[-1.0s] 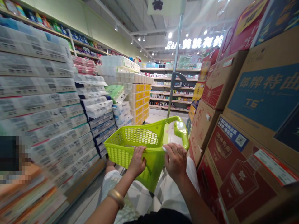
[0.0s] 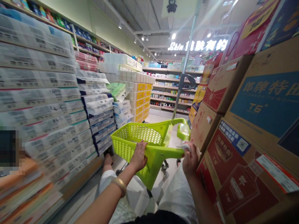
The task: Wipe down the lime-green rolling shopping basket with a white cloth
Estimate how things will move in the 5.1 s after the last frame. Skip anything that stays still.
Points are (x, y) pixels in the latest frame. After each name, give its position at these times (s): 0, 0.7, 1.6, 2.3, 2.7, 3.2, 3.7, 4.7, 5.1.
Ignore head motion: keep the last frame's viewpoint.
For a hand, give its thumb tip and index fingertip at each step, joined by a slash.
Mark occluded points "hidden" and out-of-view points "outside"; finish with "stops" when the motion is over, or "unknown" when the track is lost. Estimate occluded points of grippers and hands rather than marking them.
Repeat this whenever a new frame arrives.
white cloth: (184, 147) (146, 163) (160, 141) (163, 144) (165, 145) (162, 148) (164, 145) (155, 147) (152, 148)
left hand: (144, 157)/(148, 144) (132, 148)/(135, 140) (152, 155)/(150, 157) (152, 155)/(150, 157) (151, 155)/(149, 158) (151, 156)/(149, 159) (151, 156)/(149, 159) stops
right hand: (187, 149)/(182, 147) (151, 172)/(144, 166) (162, 139)/(160, 144) unknown

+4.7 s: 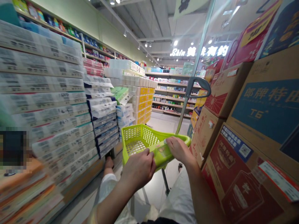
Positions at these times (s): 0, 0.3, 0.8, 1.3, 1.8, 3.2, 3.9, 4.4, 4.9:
lime-green rolling shopping basket: (148, 144) (147, 145) (148, 144) (148, 147) (147, 146) (153, 146) (153, 148) (152, 149) (150, 157)
white cloth: (156, 150) (153, 151) (171, 140) (177, 141) (166, 144) (171, 111) (165, 141) (173, 110) (174, 90)
left hand: (154, 159)/(152, 162) (154, 159)/(153, 161) (154, 159)/(151, 163) (141, 148)/(138, 154) (128, 137)/(132, 133) (154, 147)/(149, 154) (153, 149)/(150, 156) (151, 137)/(154, 132) (159, 94)/(162, 76)

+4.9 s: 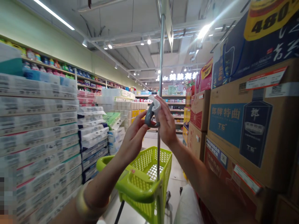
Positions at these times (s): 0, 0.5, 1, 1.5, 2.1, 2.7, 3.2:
white cloth: (159, 119) (155, 98) (156, 125) (157, 158) (154, 174) (145, 178) (140, 178)
left hand: (148, 125)/(149, 111) (145, 120)/(149, 111) (141, 124)/(147, 115) (155, 155)/(157, 143) (150, 177)/(154, 168) (141, 176)/(142, 171) unknown

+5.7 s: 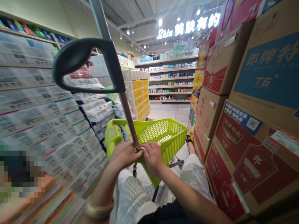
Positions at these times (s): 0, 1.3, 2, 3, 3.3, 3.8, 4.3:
white cloth: (144, 148) (149, 146) (148, 147) (152, 146) (152, 147) stops
right hand: (146, 150)/(142, 147) (151, 151)/(146, 146) (150, 150)/(146, 146) (153, 148)/(149, 146) (153, 152)/(150, 146) (152, 154)/(148, 148) (153, 155)/(148, 148)

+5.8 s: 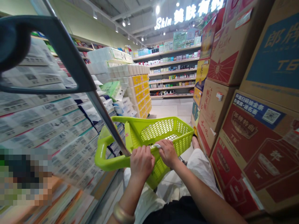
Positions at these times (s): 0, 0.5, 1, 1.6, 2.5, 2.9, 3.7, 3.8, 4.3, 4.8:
white cloth: (157, 146) (156, 147) (153, 148) (154, 147) (161, 141) (160, 142) (156, 142) (151, 145) (153, 144) (160, 140)
left hand: (150, 154)/(150, 153) (149, 154)/(150, 153) (150, 154)/(150, 153) (149, 154)/(149, 153) (147, 150)/(147, 149) stops
right hand: (160, 148)/(155, 146) (159, 149)/(154, 146) (155, 150)/(151, 148) (156, 150)/(152, 147) (160, 144)/(157, 141) (160, 144)/(157, 141) (158, 144)/(154, 142) (153, 147)/(149, 144) (155, 145)/(152, 142) (160, 142)/(157, 141)

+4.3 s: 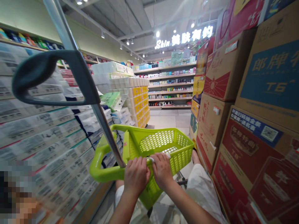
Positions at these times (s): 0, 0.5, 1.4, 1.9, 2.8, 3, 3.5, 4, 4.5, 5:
white cloth: (152, 159) (160, 155) (154, 156) (156, 156) (163, 156) (182, 154) (163, 156) (163, 155) (173, 155) (174, 155)
left hand: (145, 167)/(146, 165) (145, 166)/(146, 164) (143, 161)/(142, 159) (151, 163)/(152, 150) (150, 166)/(153, 153) stops
right hand: (154, 161)/(150, 158) (160, 157)/(156, 156) (156, 158)/(153, 156) (160, 159)/(156, 154) (166, 159)/(162, 153) (182, 158)/(179, 152) (166, 159)/(162, 153) (166, 158)/(162, 153) (173, 157)/(170, 153) (175, 158)/(172, 153)

